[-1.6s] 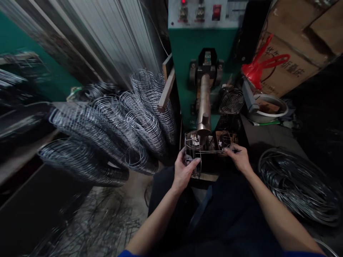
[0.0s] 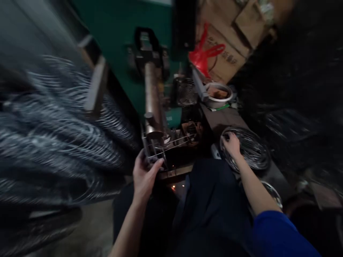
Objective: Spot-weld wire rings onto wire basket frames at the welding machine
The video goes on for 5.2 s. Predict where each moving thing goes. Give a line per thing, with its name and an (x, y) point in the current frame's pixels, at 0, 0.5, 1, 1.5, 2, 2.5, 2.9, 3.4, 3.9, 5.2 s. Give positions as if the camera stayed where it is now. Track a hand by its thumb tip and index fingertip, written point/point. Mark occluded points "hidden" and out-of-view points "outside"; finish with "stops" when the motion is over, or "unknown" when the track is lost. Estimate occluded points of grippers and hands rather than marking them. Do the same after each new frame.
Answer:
wire basket frame: (156, 151) (160, 150) (160, 165) (155, 170) (158, 167) (159, 163) (158, 161) (159, 160) (160, 159) (169, 176)
wire ring: (174, 143) (180, 142) (178, 159) (176, 163) hidden hidden hidden hidden hidden hidden
wire ring: hidden hidden hidden (192, 135) (180, 150) (180, 146) (179, 147) (180, 144) (180, 143) (181, 160)
left hand: (165, 159)/(150, 148) (168, 158)/(157, 147) (163, 173)/(151, 161) (159, 182)/(147, 168) (162, 181)/(149, 167) (163, 174)/(151, 162) (162, 174)/(150, 161) (163, 172)/(152, 157) (163, 168)/(152, 155) (161, 193)/(155, 176)
right hand: (223, 138)/(225, 136) (247, 152)/(247, 151) (258, 134)/(258, 129) (211, 135)/(211, 137) (193, 146)/(203, 151) (193, 141)/(203, 146) (191, 142)/(202, 146) (193, 140)/(202, 144) (192, 139)/(200, 144) (195, 156)/(201, 159)

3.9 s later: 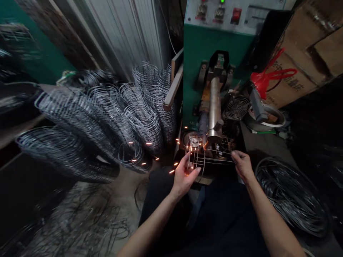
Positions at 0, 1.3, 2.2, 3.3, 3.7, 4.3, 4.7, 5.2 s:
wire basket frame: (198, 158) (203, 177) (201, 158) (203, 161) (202, 157) (202, 151) (203, 155) (209, 240)
wire ring: (217, 152) (218, 168) (212, 152) hidden hidden hidden hidden hidden
left hand: (200, 168)/(191, 153) (194, 189)/(188, 171) (195, 172)/(189, 158) (201, 169)/(190, 154) (200, 165)/(188, 151) (201, 159)/(190, 145) (201, 163)/(192, 150) (181, 226)/(181, 217)
right hand: (231, 152)/(237, 160) (234, 170)/(237, 176) (223, 151)/(231, 157) (227, 157)/(229, 163) (222, 152)/(226, 159) (221, 147)/(226, 153) (229, 153)/(230, 152) (220, 189)/(212, 183)

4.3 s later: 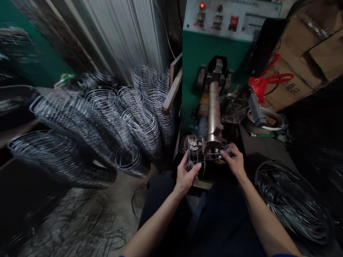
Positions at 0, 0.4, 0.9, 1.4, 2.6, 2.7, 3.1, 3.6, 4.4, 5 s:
wire basket frame: (202, 156) (203, 160) (209, 251) (205, 241) (206, 210) (207, 210) (208, 209) (209, 213) (208, 231) (212, 197)
left hand: (200, 164)/(189, 149) (201, 169)/(192, 155) (179, 236)/(180, 227) (198, 190)/(201, 185) (195, 158)/(196, 160) (195, 158)/(196, 160) (195, 157)/(196, 161) (194, 158)/(196, 161) (196, 171)/(196, 167) (201, 215)/(199, 195)
right hand: (221, 151)/(226, 157) (229, 157)/(230, 156) (220, 195)/(212, 188) (221, 196)/(217, 186) (214, 160)/(210, 156) (214, 160)/(210, 155) (213, 159)/(209, 156) (214, 159)/(209, 157) (226, 185)/(224, 184) (289, 226)/(286, 213)

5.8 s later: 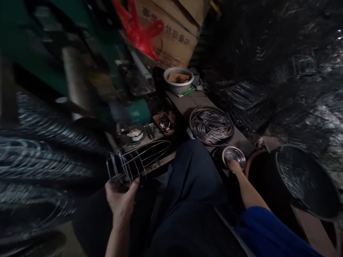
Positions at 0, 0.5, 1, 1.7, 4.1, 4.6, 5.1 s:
wire basket frame: (134, 161) (122, 164) (118, 163) (103, 158) (155, 183) (142, 180) (138, 173)
left hand: (140, 176)/(124, 176) (128, 181)/(111, 179) (121, 180)/(103, 177) (115, 173)/(95, 172) (153, 212)/(150, 193) (147, 192)/(136, 187) (146, 184)/(122, 180)
right hand: (226, 157)/(229, 161) (207, 137)/(209, 139) (135, 149)/(129, 150) (122, 144)/(118, 145) (231, 153)/(232, 154) (176, 151)/(172, 147) (158, 162)/(152, 163)

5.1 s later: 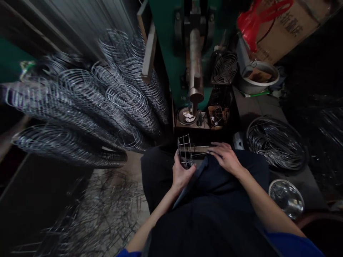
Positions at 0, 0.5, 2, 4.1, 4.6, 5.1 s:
wire basket frame: (193, 151) (187, 138) (181, 123) (129, 138) stops
wire basket frame: hidden hidden hidden (144, 168) (149, 162) (160, 147)
left hand: (195, 163)/(179, 149) (188, 146)/(169, 133) (180, 129)/(162, 117) (151, 161)/(151, 162) unknown
right hand: (212, 153)/(207, 150) (205, 135)/(200, 134) (198, 117)/(198, 117) (211, 164)/(214, 164) (244, 129)/(245, 127) (274, 135)/(274, 135)

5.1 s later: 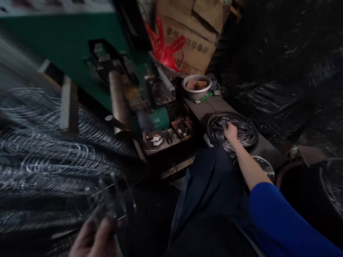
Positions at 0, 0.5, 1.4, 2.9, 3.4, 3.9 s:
wire basket frame: (111, 202) (152, 175) (140, 176) (136, 154) (135, 151) (134, 150)
wire ring: hidden (194, 134) (166, 162) (155, 146) (155, 144) (154, 142)
left hand: (111, 219)/(102, 213) (152, 183)/(148, 176) (145, 188)/(135, 176) (142, 160)/(133, 153) (141, 157)/(132, 150) (140, 154)/(132, 149)
right hand: (225, 126)/(226, 125) (205, 135)/(202, 134) (176, 154)/(189, 156) (163, 138)/(176, 139) (163, 135)/(175, 137) (160, 134)/(173, 135)

